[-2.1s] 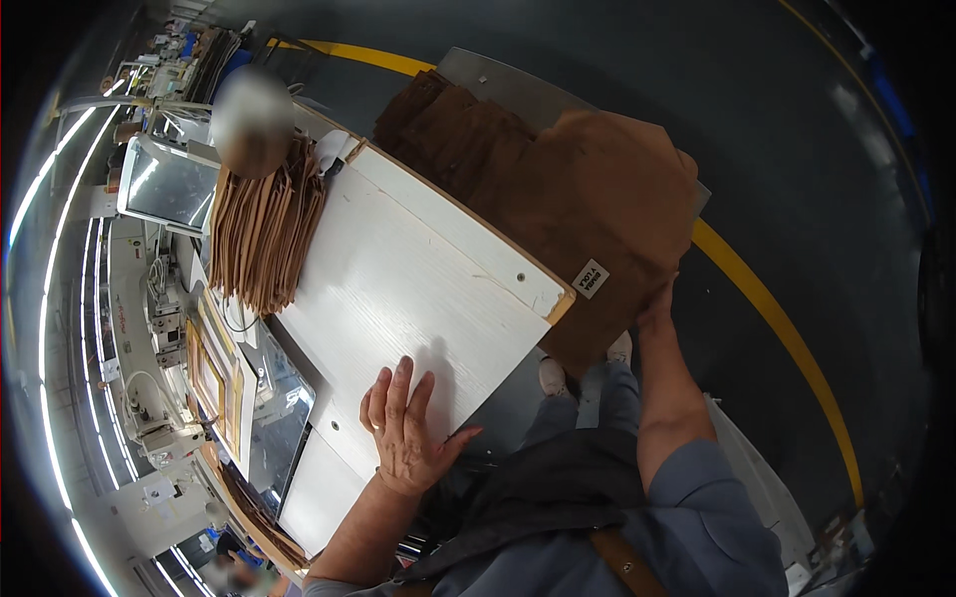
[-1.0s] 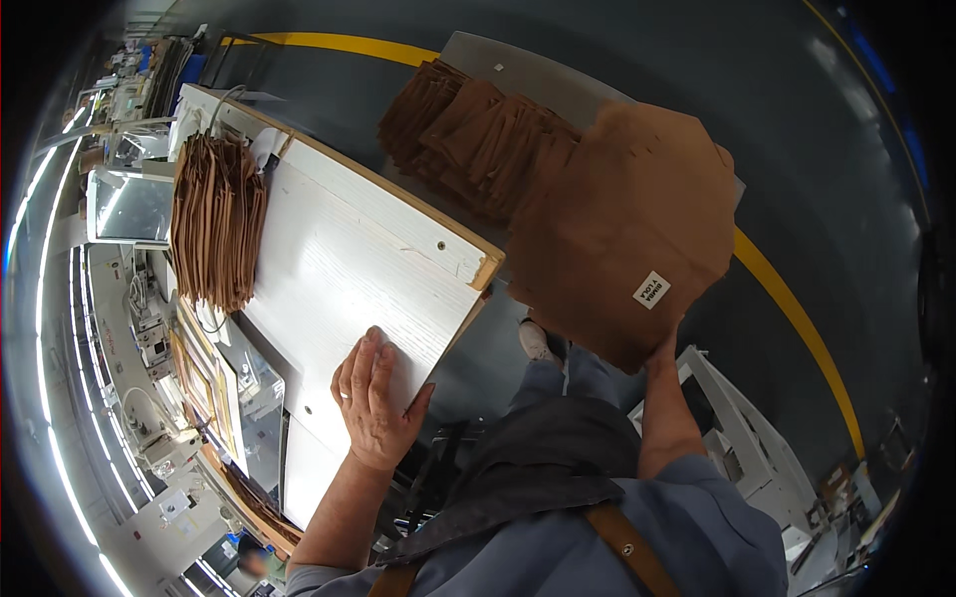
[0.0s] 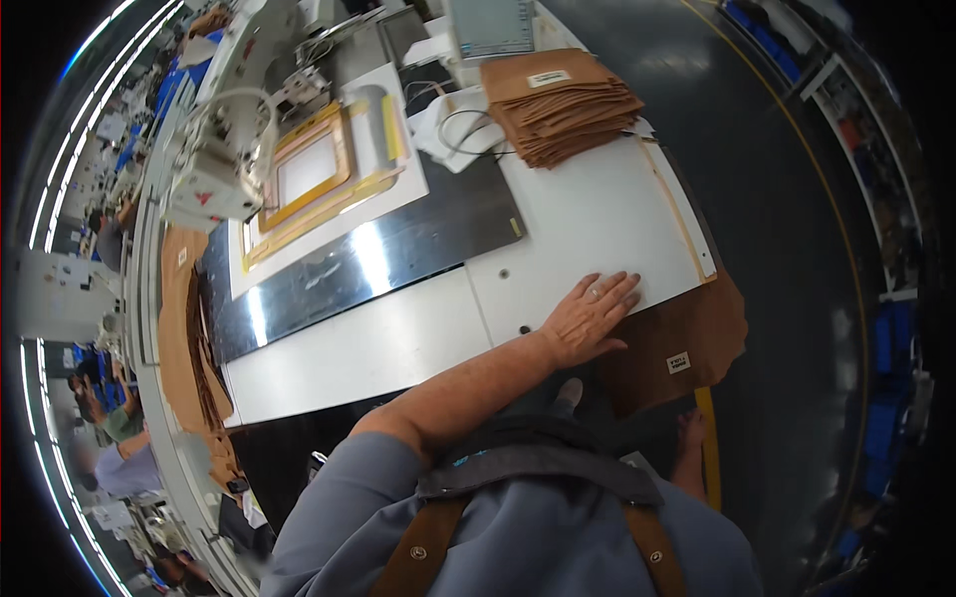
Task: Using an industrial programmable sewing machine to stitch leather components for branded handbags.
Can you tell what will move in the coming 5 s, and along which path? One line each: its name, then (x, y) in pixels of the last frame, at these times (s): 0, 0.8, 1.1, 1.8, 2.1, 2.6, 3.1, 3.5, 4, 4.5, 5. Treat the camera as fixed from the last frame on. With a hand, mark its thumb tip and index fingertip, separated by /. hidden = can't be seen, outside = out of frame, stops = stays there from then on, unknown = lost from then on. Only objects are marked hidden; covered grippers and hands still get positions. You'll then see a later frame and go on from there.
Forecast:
thin white backing strip: hidden hidden hidden (442, 121) (369, 182) (332, 225) (331, 217) (333, 214) (326, 207) (328, 202) hidden
left hand: (616, 348)/(628, 298) (348, 404)/(328, 367) (333, 408)/(314, 380) (299, 387)/(289, 363) (319, 272)/(317, 257) (306, 245)/(301, 242) (338, 264)/(316, 220) (338, 273)/(318, 223) (331, 257)/(309, 214) (329, 251)/(304, 218) (265, 268)/(238, 258)
right hand: (698, 403)/(690, 404) (531, 175)/(536, 168) (448, 132)/(452, 121) (449, 109)/(452, 109) (370, 198)/(371, 196) (346, 243)/(344, 214) (347, 245)/(347, 210) (348, 242)/(352, 199) (342, 241)/(344, 188) (350, 237)/(359, 186) (398, 191)/(408, 146)

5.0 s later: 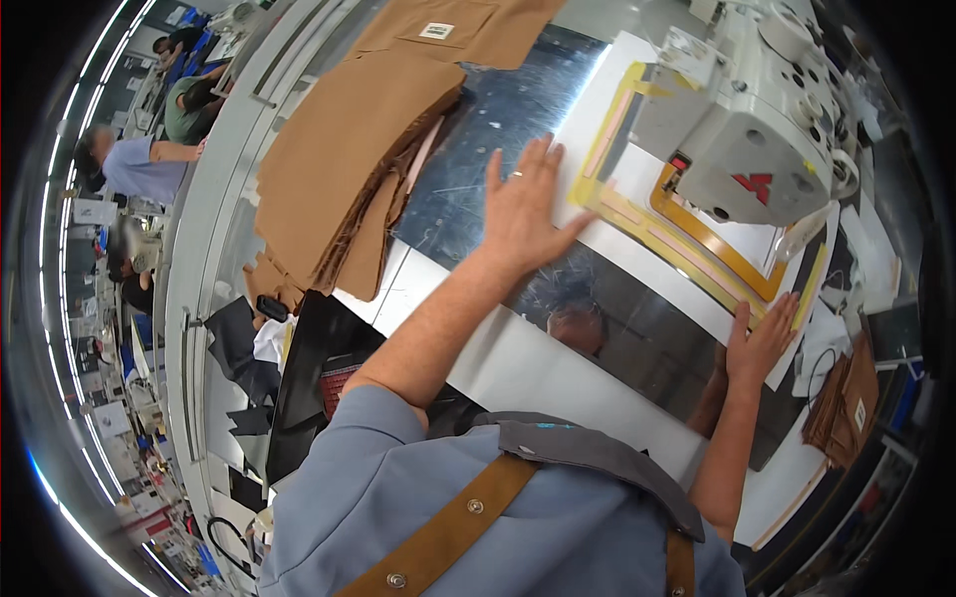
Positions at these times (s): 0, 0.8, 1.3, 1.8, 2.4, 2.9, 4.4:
plain brown notched panel: (341, 157) (327, 178) (600, 338) (645, 382) (656, 360) (659, 359) (697, 213)
left hand: (582, 209)/(552, 149) (400, 143)/(403, 143) (571, 373)/(591, 341) (577, 293)/(566, 261) (628, 251)/(613, 221) (625, 261)/(618, 233) (550, 113)/(545, 98)
right hand: (743, 303)/(786, 291) (728, 331)/(731, 314) (718, 376)/(719, 355) (736, 333)/(771, 326) (749, 302)/(754, 303) (755, 310)/(760, 313) (809, 167)/(813, 163)

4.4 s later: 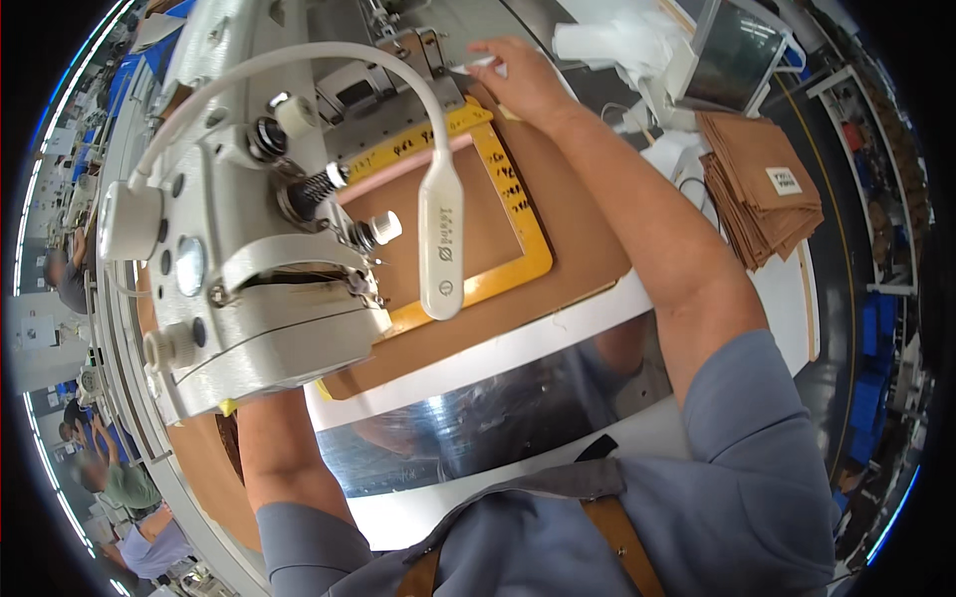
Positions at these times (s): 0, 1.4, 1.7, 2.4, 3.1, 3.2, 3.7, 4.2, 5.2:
plain brown notched panel: (433, 251) (474, 226) (470, 241) (449, 229) (453, 211) (458, 208) (447, 220) (434, 238) (441, 213)
left hand: (284, 301)/(271, 293) (382, 363)/(331, 323) (390, 372)/(335, 330) (376, 375)/(331, 333) unknown
right hand: (474, 71)/(477, 58) (581, 222)/(578, 180) (597, 257)/(587, 216) (598, 273)/(606, 218) (547, 126)/(564, 98) (553, 113)/(565, 80) (601, 292)/(602, 250) (609, 297)/(610, 251) (601, 293)/(599, 248)

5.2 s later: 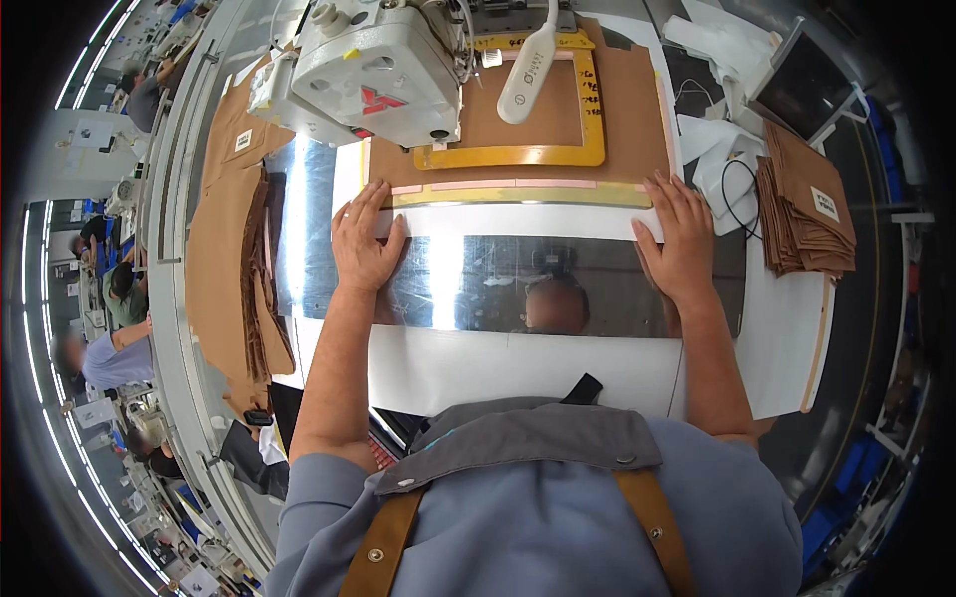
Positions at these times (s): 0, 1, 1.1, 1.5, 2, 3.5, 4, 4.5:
plain brown notched panel: (523, 125) (521, 132) (523, 132) (515, 174) stops
brown pocket piece with brand label: (811, 187) (811, 187) (811, 187) (811, 187) (816, 190) (569, 215) (535, 125) (520, 114)
left hand: (396, 221)/(384, 184) (392, 223)/(382, 186) (392, 222)/(383, 186) (388, 218)/(376, 185) (385, 217)/(375, 185) (525, 244)/(523, 217) (478, 175)/(477, 164) (467, 189)/(463, 152)
right hand: (638, 222)/(648, 181) (639, 223)/(650, 181) (639, 224)/(650, 182) (675, 217)/(687, 195) (793, 199)/(811, 192) (536, 163)/(540, 150) (499, 70)/(498, 68) (478, 69)/(479, 67)

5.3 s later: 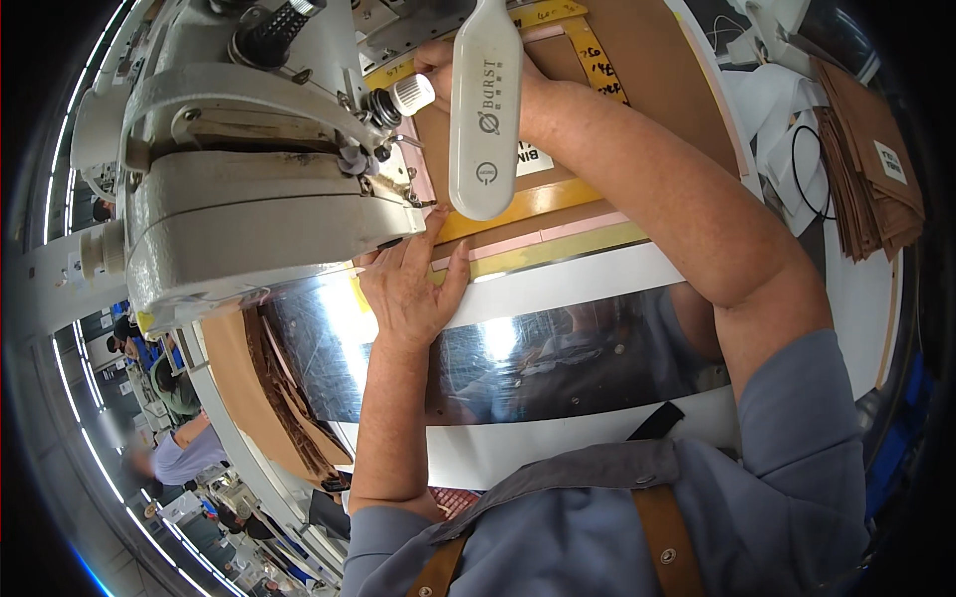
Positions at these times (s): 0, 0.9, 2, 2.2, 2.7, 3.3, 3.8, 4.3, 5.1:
brown pocket piece with brand label: (515, 127) (502, 134) (505, 134) (505, 132) (508, 128) (506, 122) (511, 127) (507, 165) (532, 232)
left hand: (459, 246)/(442, 210) (450, 247)/(435, 212) (474, 240)/(451, 205) (490, 245)/(460, 199) (501, 242)/(463, 197) (503, 232)/(464, 194) (504, 239)/(467, 196) (514, 284)/(478, 237) (523, 354)/(497, 299)
right hand: (435, 88)/(436, 87) (430, 107)/(411, 98) (439, 181)/(437, 108) (443, 186)/(441, 109) (452, 170)/(453, 102) (451, 144)/(458, 123) (459, 160)/(452, 101) (457, 168)/(460, 134) (493, 231)/(467, 189)

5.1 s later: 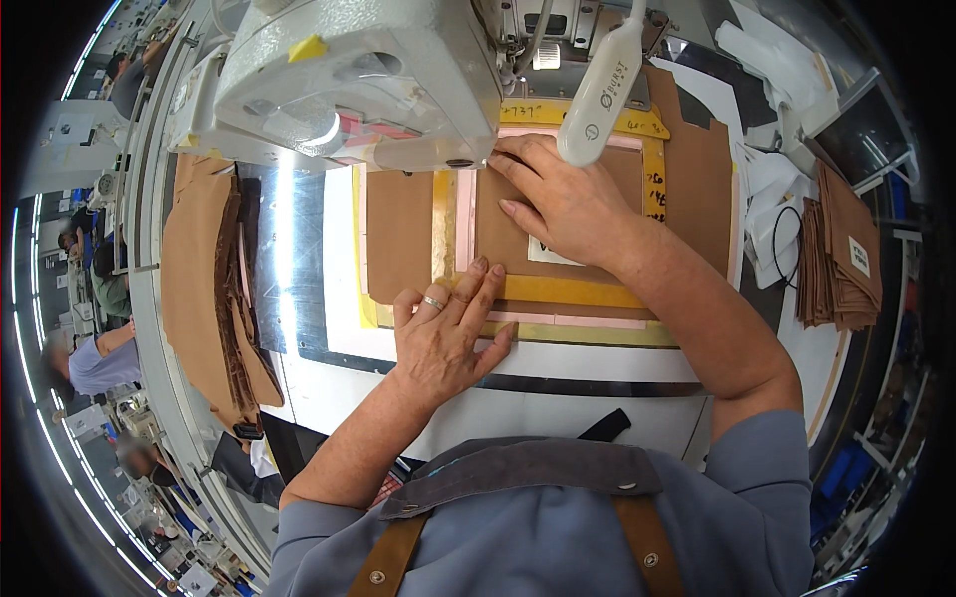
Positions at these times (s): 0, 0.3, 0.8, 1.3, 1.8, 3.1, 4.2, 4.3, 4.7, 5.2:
brown pocket piece with brand label: (556, 212) (553, 227) stops
left hand: (500, 326)/(497, 265) (493, 341)/(494, 285) (502, 244)/(487, 181) (495, 241)/(487, 177) (490, 240)/(487, 177) (525, 259)/(504, 182) stops
right hand: (510, 205)/(501, 161) (506, 228)/(493, 176) (504, 227)/(493, 180) (635, 197)/(642, 176) (631, 179)/(641, 173) (623, 198)/(624, 182) (573, 236)/(601, 188) (573, 234)/(602, 189) (570, 227)/(586, 174) (557, 234)/(565, 170)

